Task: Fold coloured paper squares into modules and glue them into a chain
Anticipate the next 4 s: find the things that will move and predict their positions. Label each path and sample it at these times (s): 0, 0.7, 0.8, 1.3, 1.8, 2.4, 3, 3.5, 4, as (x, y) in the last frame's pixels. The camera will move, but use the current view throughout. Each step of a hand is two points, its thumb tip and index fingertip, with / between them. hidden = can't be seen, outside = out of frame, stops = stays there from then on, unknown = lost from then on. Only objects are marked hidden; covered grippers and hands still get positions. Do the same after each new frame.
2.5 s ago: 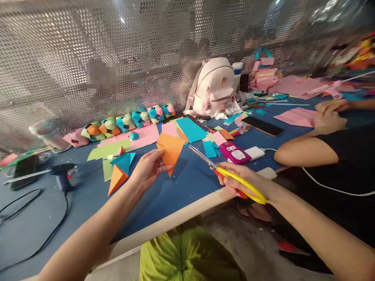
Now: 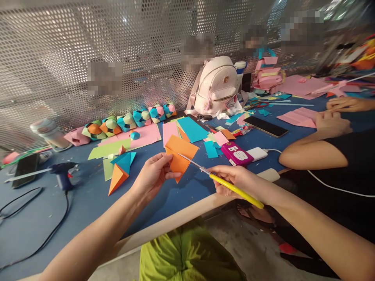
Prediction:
folded orange paper: (180, 157) (181, 158) (181, 158) (183, 162) (185, 166) (186, 169) (160, 172) (164, 175) (166, 177)
yellow and red scissors: (220, 180) (215, 180) (215, 180) (212, 179) (211, 179) (210, 178) (226, 179) (237, 180) (217, 169)
left hand: (173, 156)/(172, 160) (175, 156)/(172, 161) (176, 157)/(173, 161) (176, 159)/(176, 163) (177, 163)/(179, 164) (180, 164)/(182, 165) (155, 165)/(155, 166) (161, 169)/(160, 169) (162, 170)/(163, 171)
right hand: (211, 190)/(203, 177) (207, 185)/(201, 176) (206, 185)/(200, 177) (203, 184)/(198, 177) (203, 183)/(196, 177) (201, 186)/(195, 175) unknown

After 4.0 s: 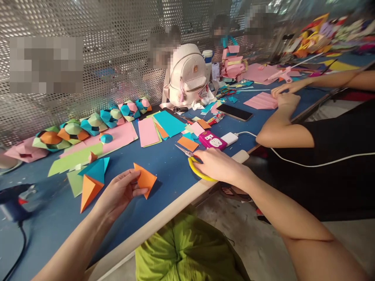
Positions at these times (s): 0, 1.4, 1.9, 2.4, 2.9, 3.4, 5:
folded orange paper: (145, 180) (139, 165) (145, 164) (149, 168) (146, 166) (142, 157) (100, 189)
yellow and red scissors: (196, 161) (187, 137) stops
left hand: (140, 173)/(141, 174) (134, 162)/(135, 161) (140, 153)/(138, 156) unknown
right hand: (195, 162)/(199, 164) (133, 152)/(149, 157) unknown

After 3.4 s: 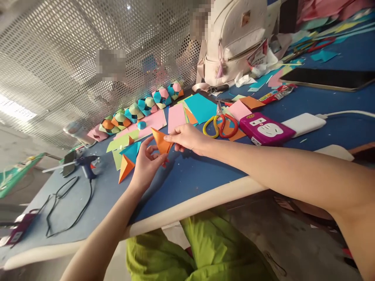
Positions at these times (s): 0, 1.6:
folded orange paper: (162, 142) (129, 167)
left hand: (170, 154)/(157, 138) (123, 170)/(125, 170)
right hand: (163, 139)/(170, 142) (166, 147)/(170, 154)

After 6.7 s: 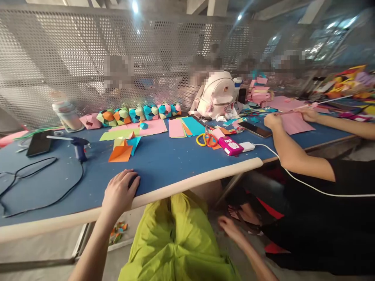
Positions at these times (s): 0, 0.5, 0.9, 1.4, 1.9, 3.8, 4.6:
left hand: (139, 178)/(138, 175) (138, 180)/(137, 177) (146, 173)/(146, 172) (179, 141)/(179, 139) (179, 144)/(179, 143) (177, 146)/(181, 145) (179, 137)/(179, 139)

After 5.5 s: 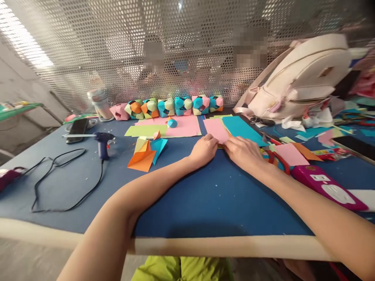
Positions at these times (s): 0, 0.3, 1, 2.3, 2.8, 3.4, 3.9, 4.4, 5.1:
folded orange paper: (141, 162) (141, 162) (141, 162) (141, 162) (145, 155) (145, 155) (145, 155) (154, 141) (151, 143)
pink paper sheet: (217, 130) (219, 132) (230, 129) (214, 137) (213, 140) (213, 140) (213, 141) (213, 140) (198, 169)
folded orange paper: (147, 148) (147, 148) (147, 148) hidden hidden hidden hidden (160, 138) (165, 136)
folded light green paper: (141, 145) (141, 145) (141, 145) (141, 145) (141, 145) (142, 145) (142, 145) (155, 132) (149, 134)
folded blue paper: (157, 146) (157, 146) (157, 146) (157, 146) (157, 146) (159, 143) (162, 146) (166, 141) (166, 141)
folded blue paper: (160, 150) (160, 150) (160, 150) (160, 150) (160, 150) (163, 149) (165, 149) (174, 144) (174, 144)
left hand: (215, 143)/(218, 146) (213, 143)/(218, 139) (212, 145)/(214, 147) (192, 142)/(192, 135) (145, 157)/(145, 158) (152, 152)/(151, 154) (150, 158)/(138, 139) (150, 145)/(152, 135) (199, 169)/(196, 154)
right hand: (226, 145)/(227, 149) (227, 146)/(228, 150) (239, 136)/(238, 142) (217, 156)/(223, 162) (216, 157)/(220, 162) (216, 157)/(221, 162) (217, 157)/(221, 162) (217, 157)/(222, 163) (211, 176)/(212, 176)

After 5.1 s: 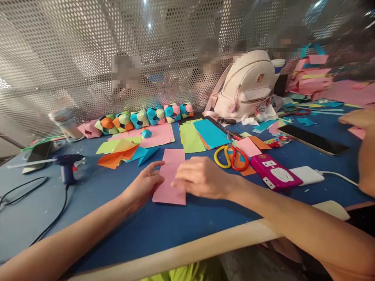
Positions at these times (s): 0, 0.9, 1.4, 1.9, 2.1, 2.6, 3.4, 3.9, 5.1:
folded orange paper: (111, 160) (123, 158) (127, 158) (110, 169) stops
pink paper sheet: (172, 176) (175, 180) (175, 180) (171, 179) (182, 193) (201, 178) (221, 193) (213, 186) (209, 196)
left hand: (169, 176)/(168, 162) (137, 148)/(135, 134) (123, 156)/(131, 147) (164, 159)/(165, 150) (180, 160)/(180, 152) (177, 157)/(174, 155) (187, 186)/(186, 184) (179, 176)/(183, 167) (174, 191)/(178, 185)
right hand: (175, 182)/(181, 182) (194, 157)/(190, 149) (195, 157)/(189, 150) (194, 155)/(187, 147) (193, 155)/(186, 148) (195, 161)/(186, 152) (197, 149)/(193, 146) (187, 157)/(193, 165) (196, 171)/(193, 177)

